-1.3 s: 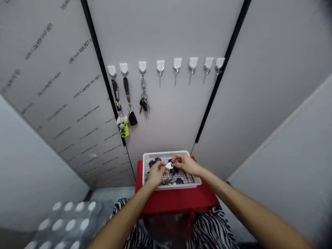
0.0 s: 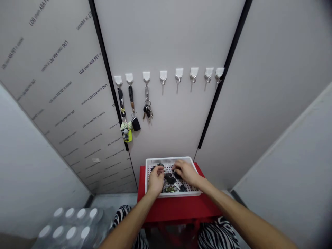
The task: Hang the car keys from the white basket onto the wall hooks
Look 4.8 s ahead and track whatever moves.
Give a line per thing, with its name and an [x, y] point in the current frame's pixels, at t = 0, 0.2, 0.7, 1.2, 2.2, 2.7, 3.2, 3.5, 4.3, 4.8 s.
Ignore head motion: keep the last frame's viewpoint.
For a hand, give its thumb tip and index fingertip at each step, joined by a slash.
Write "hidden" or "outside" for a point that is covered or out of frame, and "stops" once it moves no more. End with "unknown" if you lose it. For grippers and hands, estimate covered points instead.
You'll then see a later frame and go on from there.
black car key with red button: hidden [175, 165] [160, 114] [164, 93] [163, 97] stops
bunch of black-headed keys: [170, 178] [170, 178] [170, 178] [170, 178] [175, 179] [173, 177] [179, 173] [182, 171] [170, 168] [177, 143]
left hand: [162, 172]/[164, 168] [166, 170]/[167, 165] [159, 111]/[157, 108] [162, 98]/[162, 92] [171, 176]/[168, 170] [174, 181]/[171, 176] [180, 175]/[176, 173] [183, 175]/[179, 170] [170, 170]/[171, 168] [174, 145]/[173, 142]
right hand: [176, 169]/[173, 171] [176, 162]/[174, 164] [163, 103]/[163, 105] [165, 83]/[163, 81] [173, 179]/[170, 173] [176, 180]/[173, 176] [177, 179]/[173, 172] [179, 175]/[176, 169] [179, 170]/[176, 170] [180, 137]/[179, 140]

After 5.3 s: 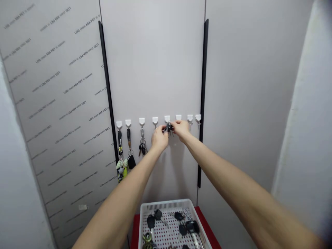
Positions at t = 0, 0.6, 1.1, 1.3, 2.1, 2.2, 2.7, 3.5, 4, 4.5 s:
black keys on large ring: [179, 216] [179, 216] [179, 216] [177, 216] [178, 188] [179, 170] [180, 130] [179, 134] stops
black keys with long metal clasp: [192, 228] [192, 228] [192, 228] [192, 228] [192, 228] [192, 228] [192, 228] [189, 228] [181, 227] [176, 224]
left hand: [166, 133]/[168, 128] [164, 164]/[166, 156] [172, 234]/[175, 228] [172, 236]/[175, 230] [177, 190]/[178, 182] [179, 175]/[179, 167] [181, 138]/[180, 129] [175, 224]/[176, 213] [177, 227]/[179, 222] [177, 215]/[175, 210]
right hand: [170, 123]/[170, 125] [176, 150]/[174, 147] [187, 220]/[187, 221] [182, 218]/[185, 221] [180, 180]/[179, 183] [182, 163]/[182, 165] [182, 125]/[181, 126] [188, 220]/[187, 220] [184, 222]/[184, 225] [180, 226]/[176, 226]

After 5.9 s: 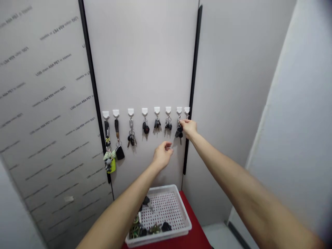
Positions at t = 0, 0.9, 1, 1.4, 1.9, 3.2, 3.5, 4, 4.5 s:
small set of black keys: [146, 201] [141, 202] [143, 202] [151, 207] [173, 185] [186, 124] stops
left hand: [171, 150]/[172, 144] [137, 201]/[139, 202] [138, 201]/[139, 204] [148, 202]/[147, 203] [168, 184]/[166, 180] [179, 145]/[180, 136] [154, 200]/[156, 190] [143, 164]/[134, 144] [146, 152]/[133, 130]
right hand: [179, 119]/[179, 121] [149, 203]/[146, 202] [149, 204]/[146, 201] [150, 203]/[148, 198] [172, 180]/[169, 180] [192, 121]/[192, 121] [165, 186]/[163, 188] [151, 161]/[155, 142] [150, 149]/[161, 128]

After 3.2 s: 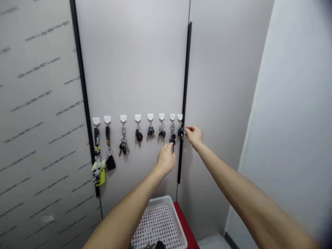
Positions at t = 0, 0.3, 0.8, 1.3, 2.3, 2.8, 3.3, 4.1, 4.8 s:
lanyard keychain with neon yellow tag: [99, 168] [99, 168] [99, 168] [99, 168] [101, 166] [85, 156] [87, 157] [82, 156] [75, 164]
black key fob with braided strap: [110, 157] [110, 157] [110, 157] [110, 157] [106, 151] [89, 142] [89, 143] [92, 136] [78, 146]
key bunch with metal clip: [124, 145] [124, 145] [124, 145] [124, 145] [125, 136] [127, 156] [142, 182] [149, 231] [138, 234]
left hand: [173, 154]/[174, 144] [147, 216]/[149, 204] [135, 177]/[126, 154] [138, 163]/[125, 139] [98, 135]/[98, 135] [91, 127]/[90, 128] [93, 128]/[89, 128] [91, 121]/[88, 123] [80, 126]/[80, 127]
right hand: [186, 128]/[185, 129] [159, 200]/[156, 201] [143, 173]/[148, 152] [142, 160]/[154, 137] [125, 129]/[122, 128] [124, 146]/[121, 145] [141, 173]/[136, 172] [149, 215]/[140, 220] [112, 162]/[111, 169]

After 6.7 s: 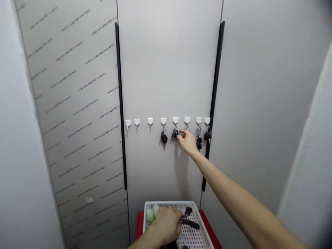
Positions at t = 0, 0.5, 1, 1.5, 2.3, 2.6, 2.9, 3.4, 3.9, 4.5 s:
lanyard keychain with neon yellow tag: [154, 212] [151, 208] [158, 219] stops
black key fob with braided strap: [187, 223] [178, 232] [178, 232] [178, 232] [178, 232] [178, 232] [178, 232] [178, 232] [178, 232] hidden
black car key with red button: [164, 138] [164, 138] [165, 136] [168, 152] hidden hidden hidden hidden hidden hidden
bunch of black-headed keys: [175, 133] [176, 133] [175, 128] [172, 162] hidden hidden hidden hidden hidden hidden
black keys on large ring: [186, 135] [186, 135] [186, 135] [186, 135] [186, 135] [189, 135] [190, 130] [190, 126] [205, 136] [180, 217]
black keys with long metal clasp: [199, 141] [199, 141] [199, 141] [199, 141] [199, 141] [197, 141] [203, 128] [187, 173] [182, 223] hidden
left hand: [179, 222]/[181, 221] [171, 211]/[172, 206] [168, 137]/[165, 138] [171, 158]/[172, 159] [183, 168]/[180, 163] [191, 139]/[189, 139] [191, 127]/[193, 129] [190, 119]/[191, 121] [202, 123]/[201, 125] [174, 212]/[176, 218]
right hand: [178, 135]/[177, 133] [180, 132]/[179, 133] [179, 121]/[177, 123] [177, 155]/[174, 157] [202, 157]/[200, 153] [200, 141]/[199, 138] [209, 125]/[204, 124] [192, 167]/[185, 167] [191, 222]/[182, 224] [207, 138]/[211, 134]

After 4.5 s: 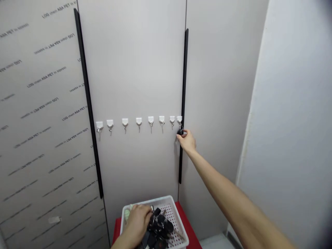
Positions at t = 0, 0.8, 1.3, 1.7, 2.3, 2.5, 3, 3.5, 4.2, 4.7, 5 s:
lanyard keychain with neon yellow tag: [128, 214] [128, 214] [128, 214] [128, 214] [128, 214] [128, 214] [128, 214] [135, 206] [130, 204] [110, 200] [89, 180]
small set of black keys: [180, 132] [176, 125] [159, 216] hidden hidden hidden hidden hidden hidden hidden hidden
left hand: [150, 211]/[152, 216] [139, 230]/[145, 226] [135, 215]/[137, 214] [132, 159]/[136, 178] [129, 166]/[133, 186] [132, 196]/[133, 200] [130, 211]/[133, 205] [133, 195]/[135, 195] [134, 192]/[136, 183] [117, 169]/[120, 164] [92, 150]/[93, 146]
right hand: [179, 134]/[183, 131] [178, 126]/[178, 126] [163, 214]/[160, 215] [153, 157]/[153, 176] [146, 164]/[146, 184] [132, 199]/[137, 207] [141, 212]/[139, 213] [146, 203]/[143, 201] [139, 181]/[141, 183] [114, 159]/[115, 154] [94, 138]/[100, 134]

